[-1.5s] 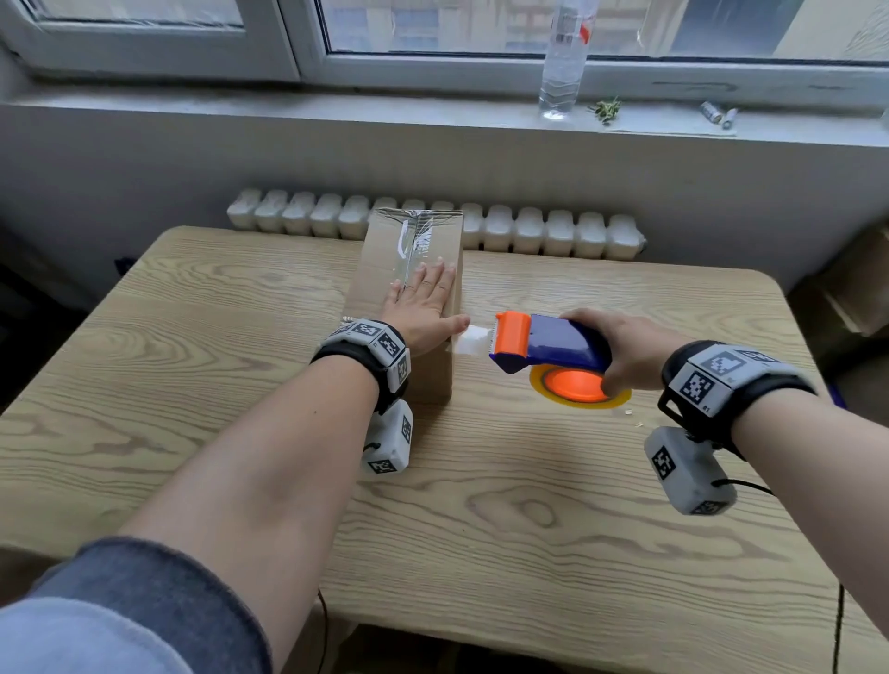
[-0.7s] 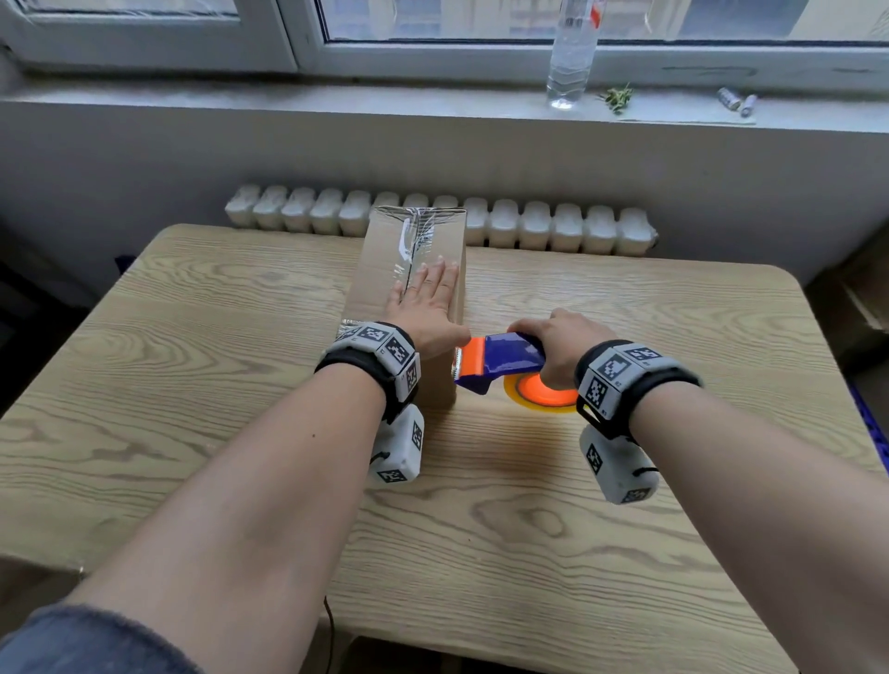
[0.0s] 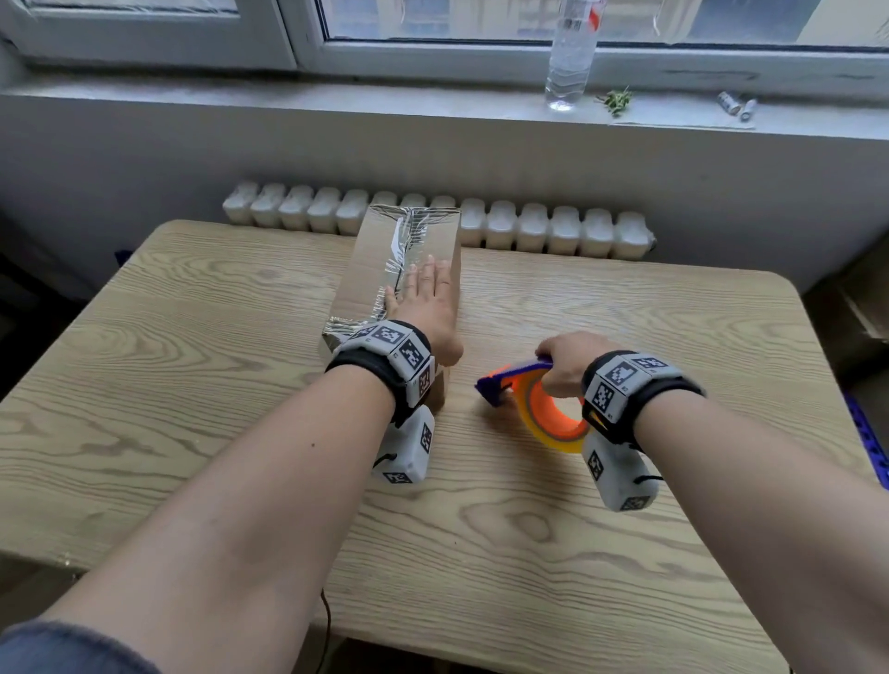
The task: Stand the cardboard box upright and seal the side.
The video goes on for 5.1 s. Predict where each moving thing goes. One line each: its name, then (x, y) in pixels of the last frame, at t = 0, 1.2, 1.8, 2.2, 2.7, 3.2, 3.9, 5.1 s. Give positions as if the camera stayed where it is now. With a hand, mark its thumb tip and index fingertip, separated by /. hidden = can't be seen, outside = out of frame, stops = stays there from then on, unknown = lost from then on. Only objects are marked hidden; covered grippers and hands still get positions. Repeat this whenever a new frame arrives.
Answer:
cardboard box: (399, 295) (368, 300) (360, 299) (365, 301) (367, 302) (373, 299) (378, 294) (360, 288)
blue and orange tape dispenser with tape roll: (539, 402) (482, 396) stops
left hand: (445, 351)/(440, 263) (359, 319)/(361, 273) (357, 344)/(361, 288) (332, 345)/(367, 275) (329, 355)/(371, 271) (344, 349)/(370, 276) (348, 289)/(348, 251) (333, 275)/(293, 262)
right hand: (550, 378)/(539, 361) (383, 320)/(393, 295) (376, 342)/(396, 316) (424, 341)/(396, 300) (435, 358)/(418, 283) (437, 353)/(423, 302) (434, 342)/(449, 309) (445, 275)/(469, 287)

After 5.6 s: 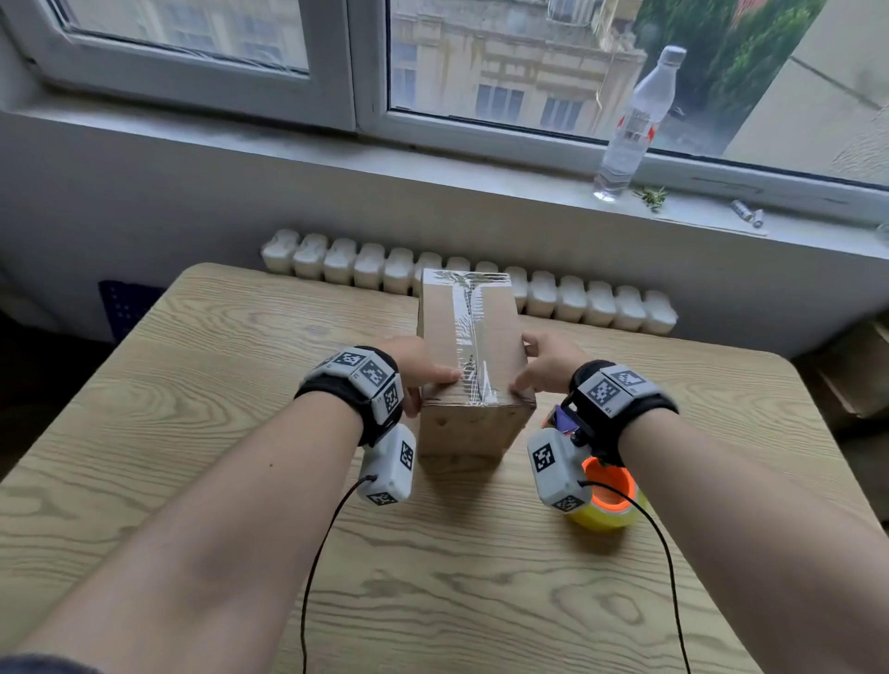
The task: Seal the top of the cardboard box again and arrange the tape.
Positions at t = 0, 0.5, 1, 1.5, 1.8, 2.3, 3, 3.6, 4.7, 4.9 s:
cardboard box: (472, 363) (500, 354) stops
blue and orange tape dispenser with tape roll: (599, 482) (599, 482) (599, 482) (609, 475) (635, 458) (688, 392) (605, 389) (574, 419) (550, 411) (549, 412)
left hand: (462, 372)/(428, 386) (517, 332)/(502, 285) (610, 415)/(610, 380) (574, 434)/(573, 411) (602, 409)/(585, 394) (591, 307)/(572, 320) (502, 333)/(497, 341) (405, 389)/(396, 403) (416, 391)/(406, 408) (408, 409)/(404, 424)
right hand: (506, 393)/(503, 356) (575, 376)/(574, 339) (658, 441)/(643, 418) (617, 468)/(608, 455) (630, 441)/(635, 425) (697, 383)/(681, 357) (612, 380)/(592, 330) (584, 404)/(522, 356) (557, 385)/(502, 352) (558, 387)/(501, 352)

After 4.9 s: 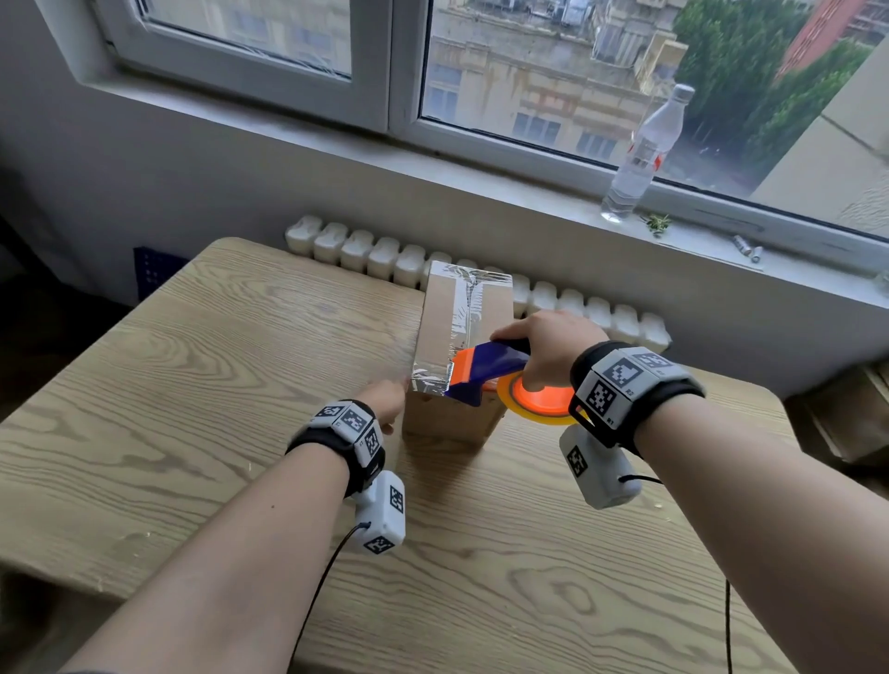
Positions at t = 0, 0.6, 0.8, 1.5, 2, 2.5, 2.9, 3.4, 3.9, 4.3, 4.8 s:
cardboard box: (456, 350) (473, 344) (471, 344) (480, 355) (490, 353) (495, 352) (502, 357) (505, 362) (502, 357) stops
blue and orange tape dispenser with tape roll: (517, 382) (519, 381) (520, 379) (608, 401) (596, 405) (598, 408) (616, 422) (664, 451) (613, 440) (599, 435) (593, 456)
left hand: (397, 381)/(393, 397) (445, 356)/(418, 362) (444, 353)/(406, 346) (443, 359)/(403, 346) (452, 356)/(441, 312) (510, 369)/(478, 325) (516, 374)/(479, 328) (525, 381)/(482, 330) (532, 379)/(477, 327) (532, 395)/(476, 330) (517, 401)/(476, 331)
right hand: (532, 368)/(486, 334) (527, 375)/(494, 345) (517, 380)/(496, 349) (612, 405)/(554, 348) (606, 409)/(547, 356) (606, 416)/(551, 365) (616, 431)/(567, 368) (671, 460)/(612, 400) (626, 447)/(570, 399) (609, 434)/(562, 392) (600, 456)/(560, 417)

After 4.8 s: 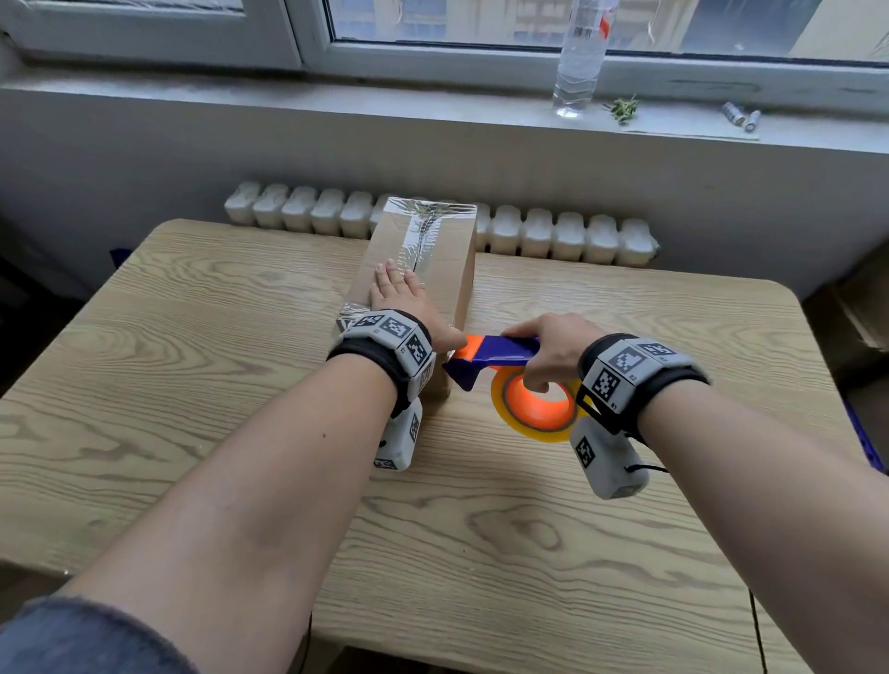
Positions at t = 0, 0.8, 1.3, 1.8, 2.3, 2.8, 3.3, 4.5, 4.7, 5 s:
cardboard box: (418, 288) (418, 289) (407, 294) (399, 290) (403, 292) (406, 294) (410, 294) (418, 284) (415, 274) (413, 259)
blue and orange tape dispenser with tape roll: (521, 385) (531, 400) (483, 385) stops
left hand: (453, 338)/(400, 268) (462, 292)/(408, 261) (375, 293)/(373, 255) (379, 325)/(376, 273) (350, 329)/(380, 271) (326, 339)/(383, 261) (361, 337)/(380, 254) (375, 264)/(363, 217) (383, 253)/(349, 182) (383, 238)/(348, 205)
right hand: (538, 384)/(498, 348) (546, 391)/(557, 391) (443, 290)/(437, 272) (380, 335)/(414, 300) (447, 325)/(418, 301) (469, 359)/(437, 272) (442, 350)/(437, 270) (478, 312)/(475, 302) (485, 295)/(477, 287) (489, 273)/(478, 259)

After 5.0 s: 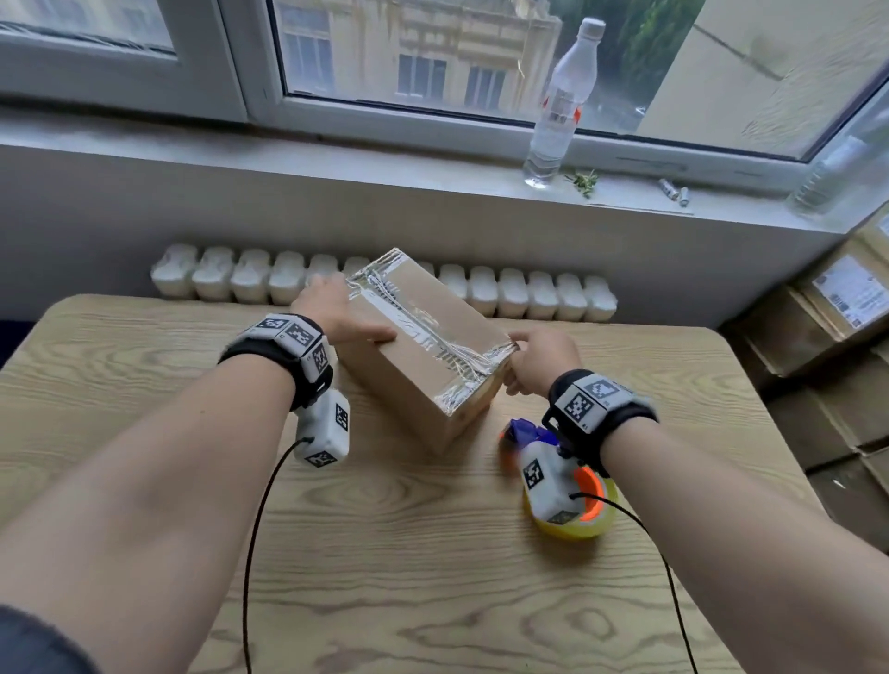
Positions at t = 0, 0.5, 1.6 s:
cardboard box: (424, 347) (366, 331) (370, 331)
left hand: (396, 332)/(341, 289) (320, 319)/(259, 305) (527, 415)/(518, 394)
right hand: (516, 365)/(494, 345) (423, 338)/(428, 295) (581, 482)/(578, 460)

